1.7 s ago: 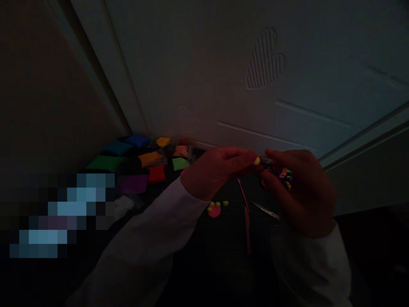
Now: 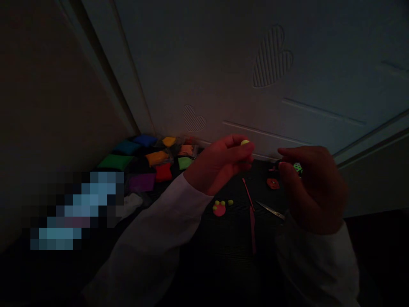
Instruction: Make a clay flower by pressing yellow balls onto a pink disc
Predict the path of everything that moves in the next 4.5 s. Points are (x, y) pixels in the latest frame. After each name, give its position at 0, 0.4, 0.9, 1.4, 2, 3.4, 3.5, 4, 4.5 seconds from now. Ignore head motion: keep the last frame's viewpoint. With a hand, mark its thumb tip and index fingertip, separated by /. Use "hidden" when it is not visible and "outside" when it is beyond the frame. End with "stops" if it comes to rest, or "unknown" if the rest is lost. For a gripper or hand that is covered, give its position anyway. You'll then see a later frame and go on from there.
small yellow clay ball: (245, 143) (254, 148) (259, 159) (236, 199) (230, 208) (223, 211) stops
left hand: (253, 143)/(251, 145) (255, 139)/(258, 154) (270, 164)/(263, 168) (230, 172)/(229, 175) (218, 210)/(215, 200) (214, 211)/(214, 208) stops
right hand: (281, 170)/(281, 151) (272, 174)/(274, 154) (264, 178)/(265, 161) (241, 208)/(236, 196) (231, 216)/(228, 205) (227, 217)/(221, 208) stops

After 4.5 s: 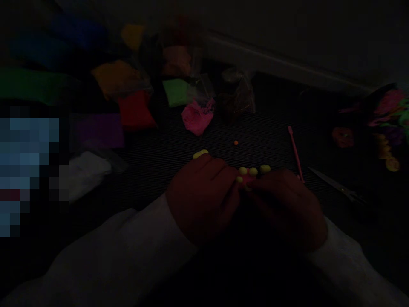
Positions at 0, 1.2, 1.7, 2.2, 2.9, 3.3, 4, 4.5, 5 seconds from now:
oval yellow clay piece: (266, 169) (266, 169) (266, 169) (266, 169) (284, 169) (306, 177) (273, 209) (273, 213) (271, 222)
left hand: (238, 186)/(236, 181) (240, 189)/(235, 181) (236, 185)/(233, 177) (245, 193)/(253, 180) (225, 165)/(230, 154) (170, 108)/(172, 104) (268, 217)/(276, 194) (265, 217)/(271, 203) (257, 203)/(255, 194)
right hand: (253, 197)/(246, 185) (254, 198)/(250, 185) (290, 186)/(289, 172) (274, 180)/(271, 162) (283, 180)/(277, 160) (294, 183)/(297, 172) (268, 222)/(276, 208) (272, 227)/(277, 212) (269, 245)/(271, 230)

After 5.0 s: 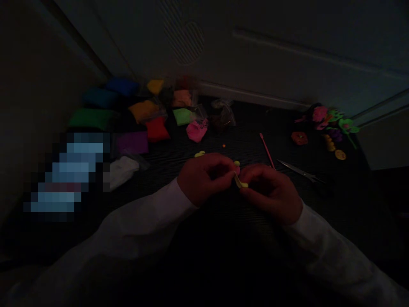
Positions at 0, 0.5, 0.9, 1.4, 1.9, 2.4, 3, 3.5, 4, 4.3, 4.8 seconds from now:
oval yellow clay piece: (242, 183) (258, 184) (256, 172) (263, 169) (266, 166) (257, 166) (258, 164) (250, 162) (245, 163) (249, 162) hidden
left hand: (234, 175)/(234, 172) (206, 154)/(206, 151) (204, 159)/(205, 153) (207, 160)/(206, 148) (210, 159)/(207, 149) (210, 159)/(208, 149) (217, 164)/(217, 156) (217, 168)/(217, 162) (225, 168)/(226, 169) (225, 172)/(223, 171) (224, 174)/(224, 168)
right hand: (242, 196)/(242, 186) (261, 192)/(262, 182) (262, 176)/(254, 164) (263, 173)/(252, 161) (264, 171)/(255, 163) (260, 170)/(250, 159) (255, 169)/(254, 155) (251, 170)/(245, 155) (248, 172)/(244, 161) (244, 176)/(241, 168) (238, 180)/(239, 171)

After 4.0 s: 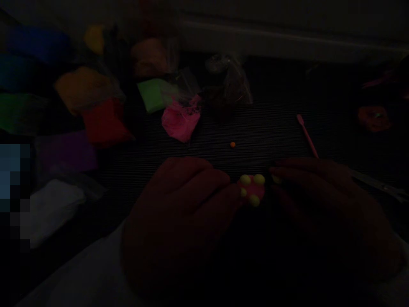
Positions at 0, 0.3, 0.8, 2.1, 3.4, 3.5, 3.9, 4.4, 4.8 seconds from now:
oval yellow clay piece: (277, 179) (290, 179) stops
small yellow clay ball: (243, 193) (243, 193) (243, 193) (242, 194) (228, 176) (233, 185) (187, 162) (185, 155) (186, 158)
left hand: (242, 204)/(242, 195) (241, 208)/(236, 200) (239, 206)/(238, 192) (238, 203)/(239, 191) (228, 189)/(230, 170) (232, 197)/(237, 180) (200, 176)/(198, 164) (190, 159)/(193, 158) (193, 164)/(196, 162)
right hand: (282, 193)/(274, 172) (280, 210)/(273, 192) (265, 213)/(266, 195) (265, 209)/(261, 194) (269, 216)/(260, 193) (276, 218)/(269, 192) (278, 232)/(260, 204) (201, 174)/(204, 169) (200, 180)/(208, 175)

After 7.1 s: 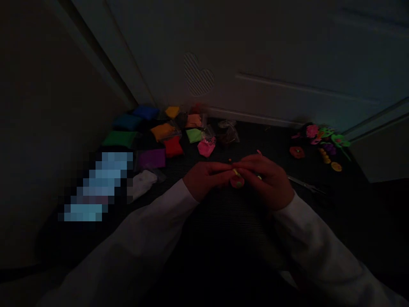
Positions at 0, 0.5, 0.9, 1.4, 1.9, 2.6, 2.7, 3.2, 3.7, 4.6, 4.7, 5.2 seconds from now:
small yellow clay ball: (235, 171) (251, 157) (262, 153) (250, 165) (238, 178) (240, 177) (240, 177) (238, 217) (238, 197) (239, 172) (238, 172) (233, 172)
larger lump of yellow clay: (211, 173) (211, 173) (210, 172) (226, 176) (226, 177) (226, 174) (226, 175) (214, 164) (213, 168) (213, 174) (215, 176) (213, 173)
left hand: (235, 173)/(239, 177) (220, 162)/(221, 162) (213, 175)/(216, 169) (230, 184)/(229, 173) (232, 182)/(230, 175) (233, 179)/(227, 175) (232, 178)/(227, 175) (224, 169)/(217, 165) (232, 179)/(233, 173) (232, 177)/(233, 179) (232, 178)/(236, 178) (230, 175)/(233, 176)
right hand: (241, 172)/(232, 166) (252, 164)/(245, 152) (260, 156)/(255, 145) (233, 182)/(227, 172) (233, 185)/(228, 175) (233, 183)/(229, 174) (233, 182)/(229, 176) (233, 229)/(229, 224) (237, 181)/(234, 179) (235, 177)/(232, 171) (234, 178)/(231, 170) (236, 180)/(227, 165)

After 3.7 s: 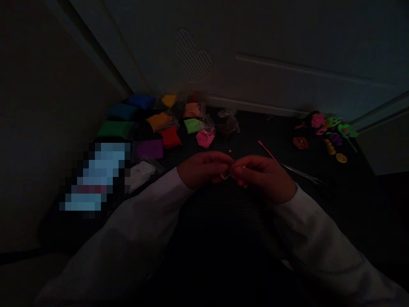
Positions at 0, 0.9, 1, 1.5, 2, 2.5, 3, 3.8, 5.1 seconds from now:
small yellow clay ball: (236, 189) (237, 163) (236, 163) (232, 163) (236, 166) (235, 160) (236, 160) (248, 167) hidden
larger lump of yellow clay: (212, 159) (211, 165) (213, 168) (212, 164) (212, 166) (213, 163) (219, 171) (213, 162) (217, 161)
left hand: (231, 170)/(232, 164) (230, 168)/(232, 170) (231, 170)/(235, 169) (229, 166)/(232, 168) (231, 169)/(234, 163) (225, 168)/(231, 151) (231, 178)/(242, 160) (221, 156)/(232, 142) (219, 165)/(219, 158)
right hand: (236, 172)/(232, 170) (234, 168)/(230, 163) (232, 169)/(230, 161) (235, 171)/(225, 156) (232, 173)/(238, 167) (238, 170)/(236, 153) (239, 168)/(235, 159) (234, 172)/(229, 164) (269, 157)/(262, 162)

